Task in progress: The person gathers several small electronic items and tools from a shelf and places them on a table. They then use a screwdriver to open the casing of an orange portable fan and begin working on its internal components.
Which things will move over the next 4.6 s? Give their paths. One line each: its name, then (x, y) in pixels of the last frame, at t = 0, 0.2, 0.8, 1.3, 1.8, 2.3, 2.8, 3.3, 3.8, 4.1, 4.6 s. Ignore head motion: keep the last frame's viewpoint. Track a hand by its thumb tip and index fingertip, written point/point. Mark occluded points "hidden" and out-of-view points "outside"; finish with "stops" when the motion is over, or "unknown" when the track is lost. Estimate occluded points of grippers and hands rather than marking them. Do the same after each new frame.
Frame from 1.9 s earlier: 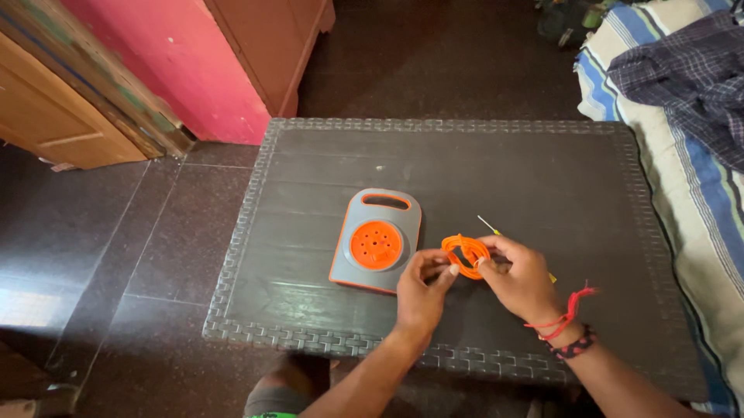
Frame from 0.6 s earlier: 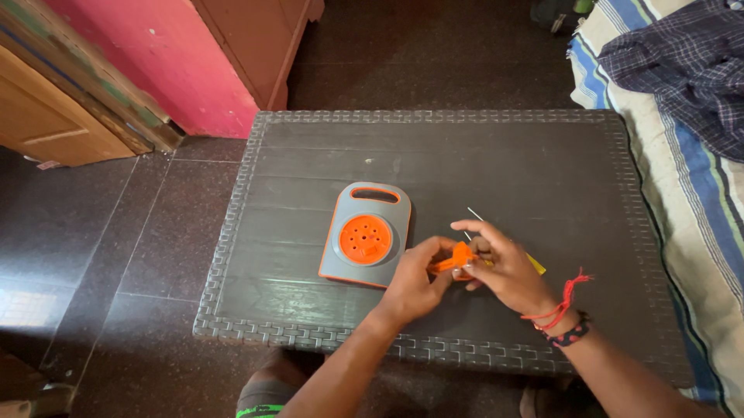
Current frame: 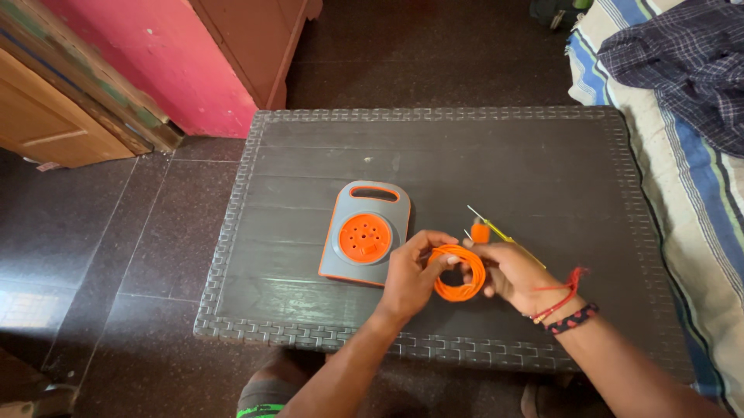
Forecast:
orange power cord with plug: (457, 272) (457, 272) (474, 249) (474, 243) (486, 213) (479, 230) (465, 226) (450, 228) (436, 217) (430, 214) (442, 221)
left hand: (453, 256)/(452, 241) (449, 255)/(447, 243) (428, 237)/(432, 242) (454, 270)/(441, 254) (403, 223)/(429, 233) (452, 225)/(464, 212) (448, 225)/(455, 221) (451, 227)/(457, 234) (428, 210)/(415, 214) (421, 205)/(423, 208) (449, 223)/(439, 229)
right hand: (473, 238)/(463, 255) (470, 241)/(454, 260) (485, 231)/(477, 237) (470, 231)/(470, 229) (497, 195)/(486, 203) (481, 225)/(476, 221) (490, 203)/(468, 216) (462, 236)/(469, 212) (522, 196)/(519, 199) (522, 204)/(509, 204) (448, 247)/(461, 233)

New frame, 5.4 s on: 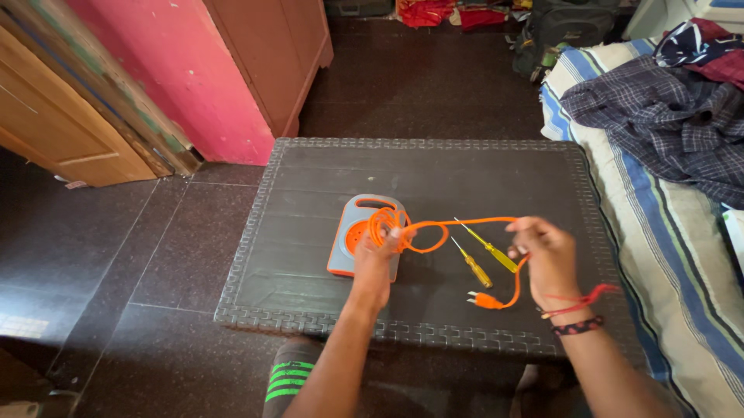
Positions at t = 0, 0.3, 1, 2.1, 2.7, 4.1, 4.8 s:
orange power cord with plug: (413, 232) (409, 230) (416, 240) (434, 259) (446, 248) (455, 267) (456, 264)
left hand: (394, 228)/(394, 225) (363, 224)/(368, 222) (364, 227)/(378, 226) (390, 239)/(418, 248) (385, 234)/(385, 231) (440, 299)/(437, 294) (442, 293)/(435, 287)
right hand: (523, 226)/(513, 231) (592, 221)/(582, 236) (656, 242)/(644, 270) (465, 247)/(463, 244) (597, 217)/(552, 230) (501, 265)/(499, 240) (502, 259)/(508, 265)

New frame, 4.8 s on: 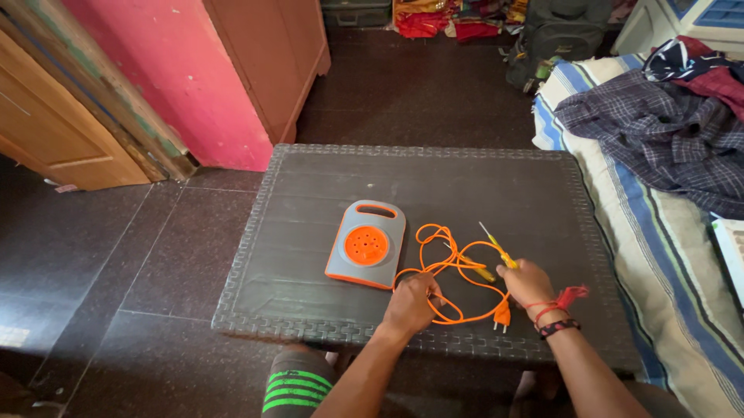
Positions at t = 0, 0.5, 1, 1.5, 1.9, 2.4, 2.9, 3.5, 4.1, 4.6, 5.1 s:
orange power cord with plug: (456, 271) (437, 272) (444, 265) (454, 263) (462, 264) (456, 257) (379, 241) (406, 246) (438, 261) (440, 263) (448, 261)
long yellow screwdriver: (501, 251) (440, 255) (479, 263) (542, 250) (556, 253) (569, 291) stops
short amber screwdriver: (475, 266) (473, 266) (469, 266) (537, 248) (546, 266) stops
left hand: (441, 299)/(434, 293) (449, 295)/(440, 292) (439, 285)/(425, 276) (461, 343)/(458, 265) (453, 337)/(445, 282) (435, 282)/(438, 272) (379, 250)/(375, 240) (405, 268)/(396, 247) (480, 308)/(475, 278) (443, 269)/(442, 264) (427, 253)/(421, 252)
right hand: (501, 267)/(507, 273) (460, 257)/(450, 267) (477, 271)/(492, 273) (542, 267)/(565, 266) (538, 273)/(569, 254) (475, 296)/(481, 271) (461, 296)/(466, 278) (488, 272)/(475, 266) (543, 241)/(527, 252) (527, 258)/(496, 244) (487, 252)/(490, 265)

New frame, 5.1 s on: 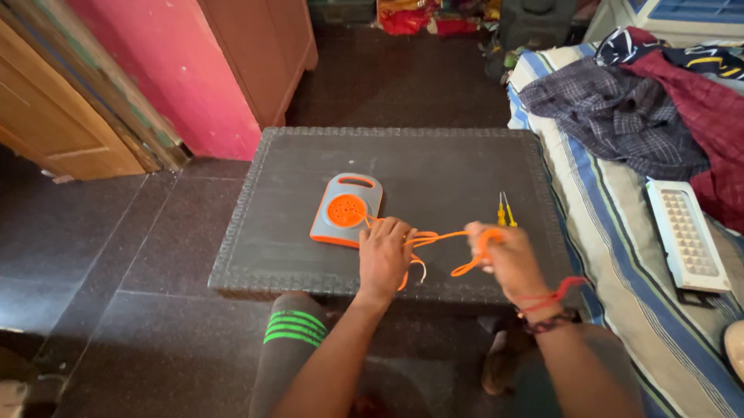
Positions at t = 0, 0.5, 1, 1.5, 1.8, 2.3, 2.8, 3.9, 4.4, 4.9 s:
orange power cord with plug: (436, 242) (503, 240) (485, 268) (428, 273) (448, 276) (505, 236) (484, 226) (447, 264) (493, 229) (465, 241)
left hand: (416, 235)/(411, 233) (419, 244)/(411, 228) (422, 247)/(424, 243) (460, 272)/(455, 266) (452, 262)/(441, 250) (413, 236)/(428, 224) (366, 211)/(368, 216) (423, 257)/(436, 255) (299, 213)/(297, 212) (232, 201)/(249, 217)
right hand: (473, 233)/(475, 245) (656, 212)/(629, 232) (566, 212)/(549, 242) (465, 275)/(457, 264) (478, 249)/(498, 273) (588, 212)/(584, 248) (715, 247)/(689, 269) (448, 257)/(444, 250) (567, 225)/(579, 219) (584, 223)/(596, 238)

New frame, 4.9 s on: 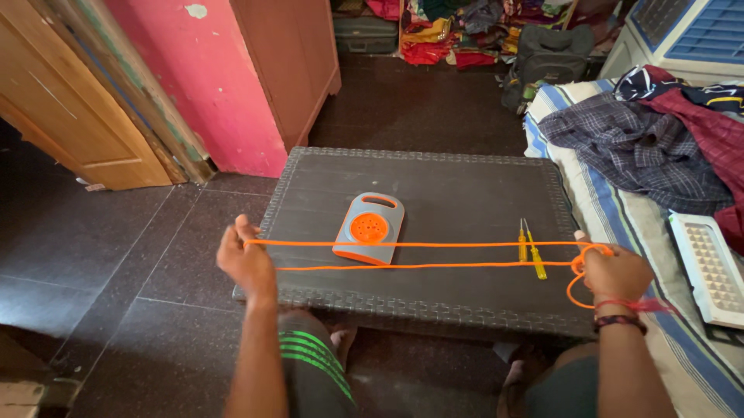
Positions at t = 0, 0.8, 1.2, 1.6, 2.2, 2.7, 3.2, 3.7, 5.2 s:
orange power cord with plug: (465, 253) (441, 275) (452, 265) (461, 245) (451, 221) (438, 232) (437, 233) (440, 245) (412, 199)
grey and orange casing with handle: (370, 229) (370, 229) (370, 229) (370, 229) (370, 229) (383, 212) (390, 221) (365, 230) (484, 211)
long yellow screwdriver: (535, 250) (535, 250) (535, 250) (535, 250) (535, 250) (535, 250) (535, 250) (535, 250) (534, 219)
short amber screwdriver: (522, 243) (522, 243) (522, 243) (522, 243) (522, 243) (522, 243) (522, 243) (522, 243) (530, 219)
left hand: (241, 217)/(256, 233) (185, 217)/(170, 227) (246, 197)/(264, 242) (430, 280)/(434, 267) (434, 230)/(431, 239) (369, 225)/(336, 216) (375, 239)/(367, 244) (355, 228)/(323, 240) (455, 238)/(438, 215)
right hand: (578, 234)/(590, 249) (563, 236)/(531, 258) (536, 238)/(505, 264) (497, 260)/(495, 230) (456, 253)/(460, 233) (413, 264)/(437, 246) (455, 256)/(481, 231) (419, 286)/(456, 253) (517, 242)/(534, 220)

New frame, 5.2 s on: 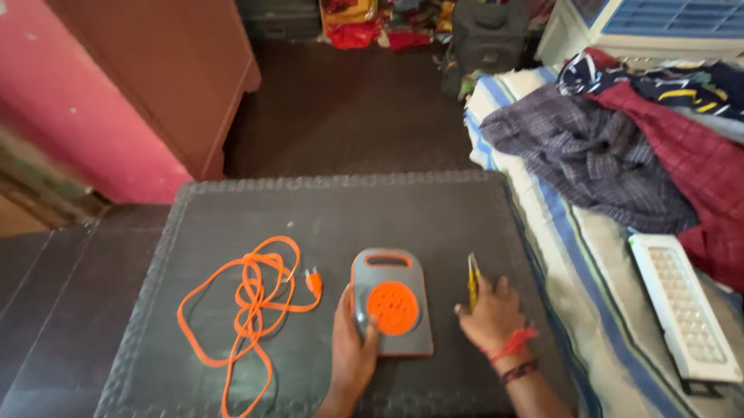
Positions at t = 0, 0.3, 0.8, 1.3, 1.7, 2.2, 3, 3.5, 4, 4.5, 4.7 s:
grey and orange casing with handle: (392, 304) (391, 321) (403, 309) (405, 305) (398, 309) (438, 324) (438, 328) (426, 319) stops
long yellow screwdriver: (480, 279) (474, 294) (468, 305) (494, 313) (498, 290) (504, 287) (518, 314) (519, 301) (519, 308) stops
short amber screwdriver: (472, 284) (468, 291) (462, 300) (487, 293) (490, 288) (492, 285) (500, 290) (505, 284) (492, 276) (441, 273) (440, 274)
left hand: (372, 319)/(350, 287) (389, 340)/(372, 301) (410, 364)/(395, 312) (419, 363)/(389, 328) (379, 319)/(383, 310) (399, 335)/(405, 363) (424, 391)/(418, 317) (381, 324)/(379, 301) (378, 311)/(360, 291) (373, 316)/(363, 303) (374, 316)/(369, 309)
right hand: (460, 307)/(482, 276) (460, 315)/(472, 284) (460, 316)/(473, 291) (478, 306)/(498, 286) (492, 293)/(496, 280) (497, 294)/(494, 281) (511, 296)/(521, 282) (493, 294)/(514, 292) (489, 288)/(497, 288) (447, 287)/(453, 283) (439, 284)/(441, 273)

